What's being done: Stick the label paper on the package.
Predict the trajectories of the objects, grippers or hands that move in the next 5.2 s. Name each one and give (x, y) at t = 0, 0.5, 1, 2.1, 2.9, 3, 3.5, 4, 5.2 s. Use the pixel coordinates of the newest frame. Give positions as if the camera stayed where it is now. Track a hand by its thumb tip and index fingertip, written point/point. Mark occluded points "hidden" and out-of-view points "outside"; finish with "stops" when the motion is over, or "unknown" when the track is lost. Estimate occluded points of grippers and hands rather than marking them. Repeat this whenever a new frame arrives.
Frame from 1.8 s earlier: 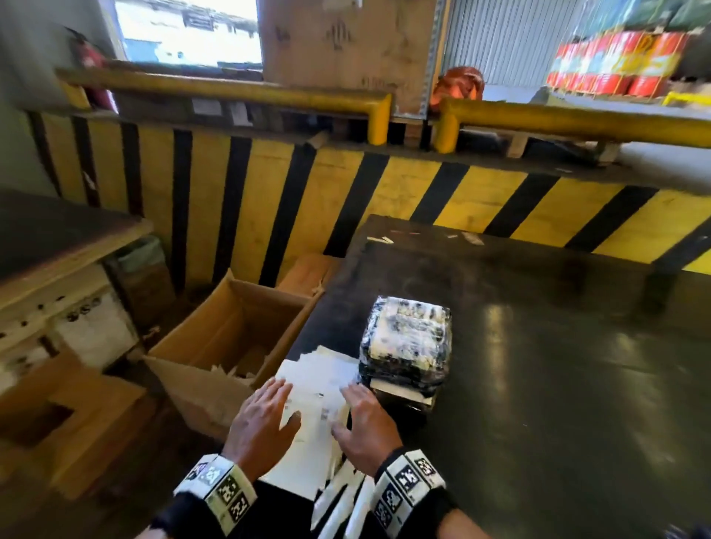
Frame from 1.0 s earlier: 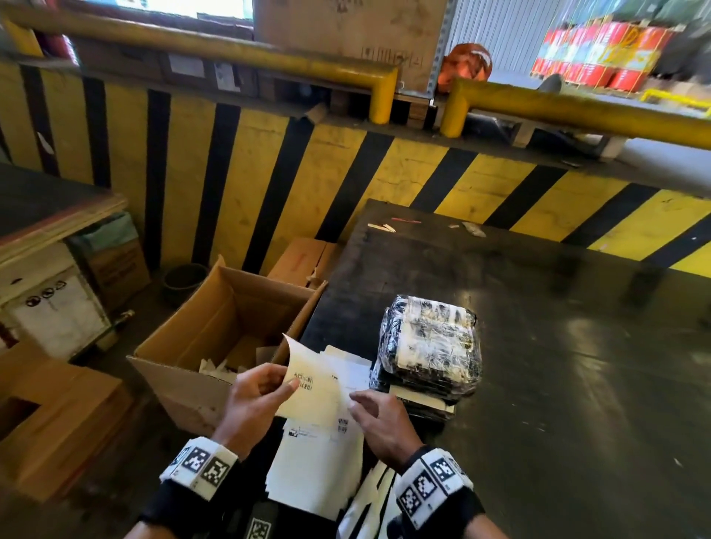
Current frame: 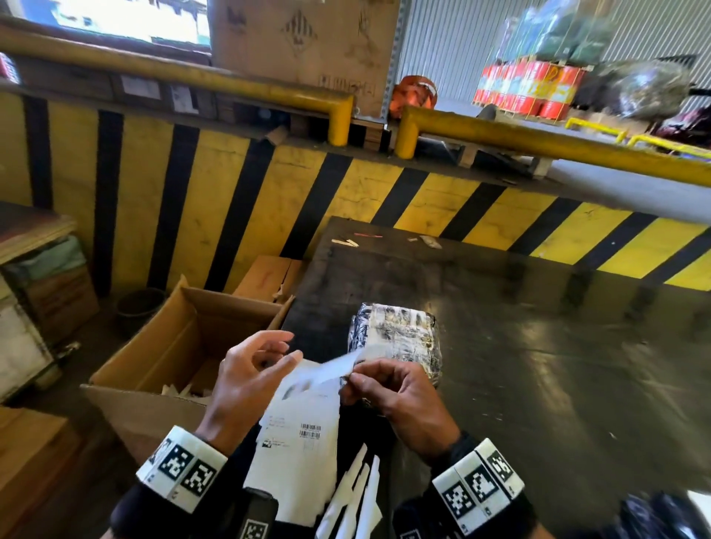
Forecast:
white barcode label: (320, 374) (338, 377) (299, 359) (343, 377) (392, 366) (394, 357) (401, 332) (400, 337) (399, 340)
white label backing sheet: hidden (347, 398) (397, 360) (357, 492) stops
left hand: (299, 354)/(293, 336) (306, 352)/(310, 358) (255, 343)/(253, 354) (306, 344)/(324, 345) (377, 359)/(381, 357) (377, 343)/(379, 347) (381, 317)/(378, 323) (381, 316)/(377, 326) (384, 324)/(375, 332)
right hand: (354, 376)/(346, 380) (354, 386)/(348, 389) (483, 373)/(477, 377) (394, 386)/(381, 412) (417, 367)/(417, 361) (418, 351)/(419, 349) (420, 321)/(429, 313) (416, 329)/(429, 316) (415, 336)/(431, 321)

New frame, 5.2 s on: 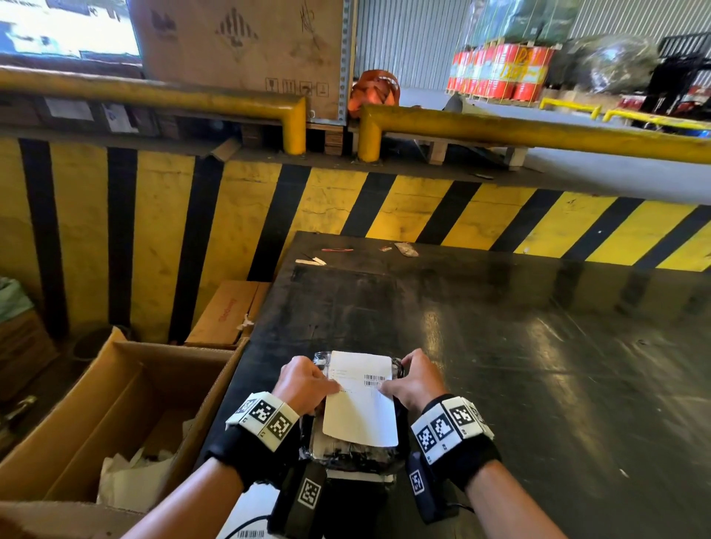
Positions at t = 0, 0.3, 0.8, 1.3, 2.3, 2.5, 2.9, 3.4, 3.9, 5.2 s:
white barcode label: (360, 397) (359, 401) (357, 405) (354, 406) (344, 411) (348, 414) (351, 419) (352, 416) (352, 409) (357, 410)
left hand: (340, 381)/(330, 391) (340, 398)/(330, 400) (337, 414)/(316, 399) (341, 442)/(312, 388) (342, 443)/(341, 386) (343, 443)/(340, 386) (343, 445)/(339, 390) (343, 446)/(337, 391) (341, 441)/(335, 387) (346, 443)/(350, 397)
right hand: (380, 388)/(399, 366) (379, 407)/(403, 380) (379, 441)/(397, 394) (367, 443)/(391, 383) (343, 394)/(349, 364) (349, 371)/(348, 358) (335, 384)/(332, 360) (336, 373)/(327, 362) (380, 399)/(365, 372) (401, 453)/(383, 411)

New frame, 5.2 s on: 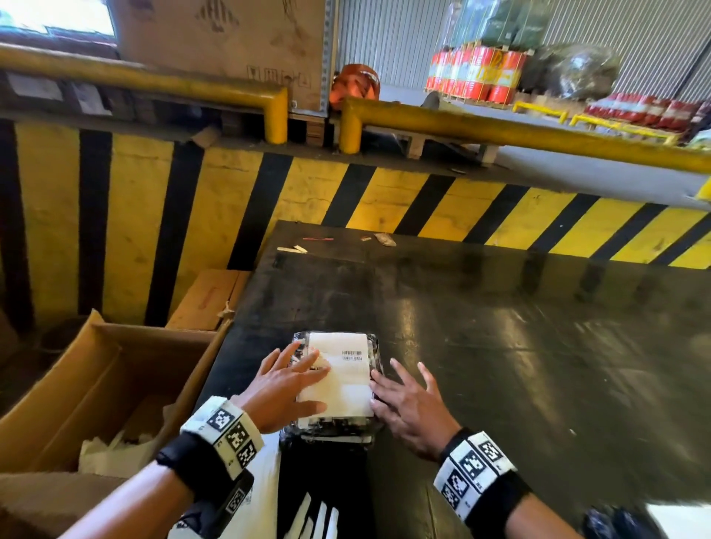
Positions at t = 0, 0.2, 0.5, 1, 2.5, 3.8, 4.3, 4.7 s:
left hand: (329, 403)/(332, 366) (328, 406)/(342, 390) (328, 409)/(340, 388) (323, 409)/(340, 384) (305, 390)/(315, 385) (343, 348)/(343, 336) (307, 360)/(295, 338) (315, 389)/(295, 357)
right hand: (378, 404)/(363, 377) (346, 414)/(341, 396) (371, 443)/(365, 416) (366, 470)/(364, 428) (348, 376)/(338, 349) (343, 370)/(342, 346) (347, 374)/(340, 348) (350, 383)/(366, 354)

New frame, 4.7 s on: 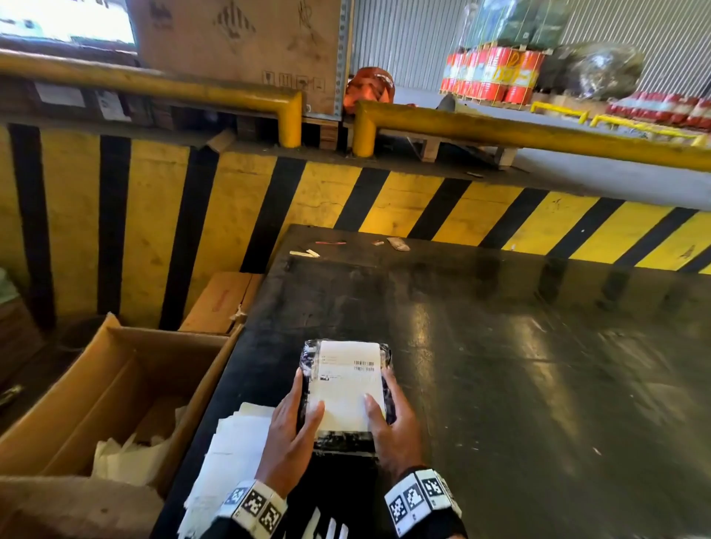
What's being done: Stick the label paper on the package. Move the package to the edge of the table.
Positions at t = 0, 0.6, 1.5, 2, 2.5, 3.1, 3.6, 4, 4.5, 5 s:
white barcode label: (345, 386) (352, 391) outside outside outside outside stops
black plastic-wrapped package: (345, 395) (351, 399) outside outside outside outside stops
white barcode label: hidden hidden outside outside outside outside (223, 528) (201, 508) (195, 459) (192, 471)
left hand: (326, 402)/(306, 367) (327, 402)/(307, 366) outside outside outside (203, 532)/(190, 507) (197, 516)/(181, 524) (168, 503)/(173, 498) (151, 435)/(166, 426) (170, 429)/(168, 417)
right hand: (362, 395)/(378, 365) (369, 400)/(387, 371) outside outside outside (264, 518)/(266, 472) (258, 519)/(256, 492) (259, 504)/(263, 480) (240, 523)/(241, 529) (230, 523)/(222, 528)

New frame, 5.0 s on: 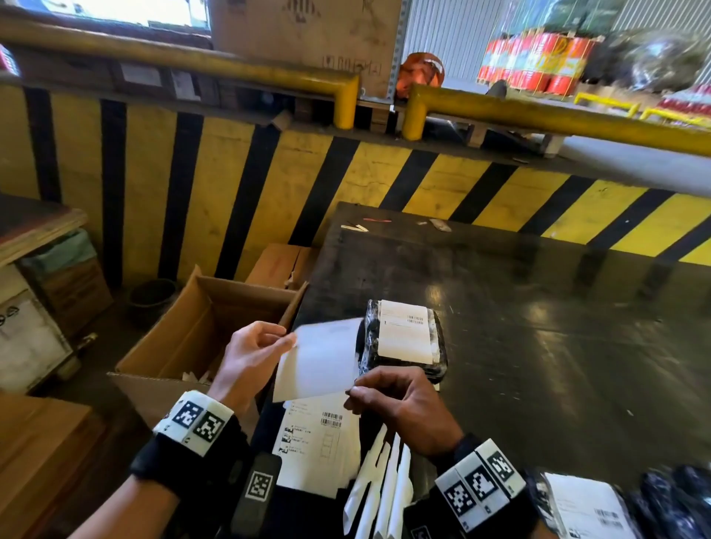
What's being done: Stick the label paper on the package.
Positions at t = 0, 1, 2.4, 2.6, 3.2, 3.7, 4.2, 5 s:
white barcode label: (319, 359) (298, 359) (403, 325) (405, 323) (403, 336) (405, 328) (405, 330) (403, 333)
white label backing sheet: hidden (389, 355) (377, 473) stops
left hand: (293, 334)/(286, 328) (258, 348)/(255, 357) (377, 378)/(374, 348) (365, 369)/(361, 344) (380, 327)/(382, 331) (387, 315)/(385, 322) (385, 316)/(384, 324) (383, 319)/(379, 330)
right hand: (355, 390)/(349, 393) (452, 348)/(449, 355) (397, 341)/(399, 337) (412, 347)/(414, 330) (422, 340)/(424, 331) (424, 328)/(433, 315) (422, 331)/(433, 319) (420, 335)/(436, 312)

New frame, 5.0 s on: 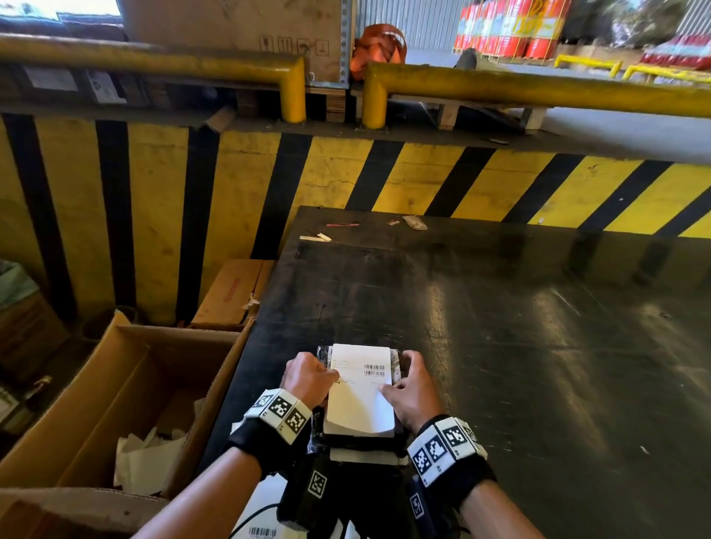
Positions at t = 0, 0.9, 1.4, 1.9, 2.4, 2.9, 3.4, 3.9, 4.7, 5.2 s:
left hand: (333, 372)/(329, 389) (353, 426)/(322, 383) (357, 426)/(364, 400) (345, 434)/(357, 396) (346, 431)/(355, 395) (345, 433)/(356, 397) (347, 432)/(356, 400) (346, 431)/(354, 396) stops
right hand: (382, 388)/(401, 354) (376, 438)/(394, 391) (365, 384)/(373, 354) (349, 376)/(355, 358) (348, 359)/(346, 346) (334, 352)/(334, 344) (329, 368)/(329, 350) (365, 388)/(371, 373) (386, 436)/(378, 395) (382, 474)/(380, 438)

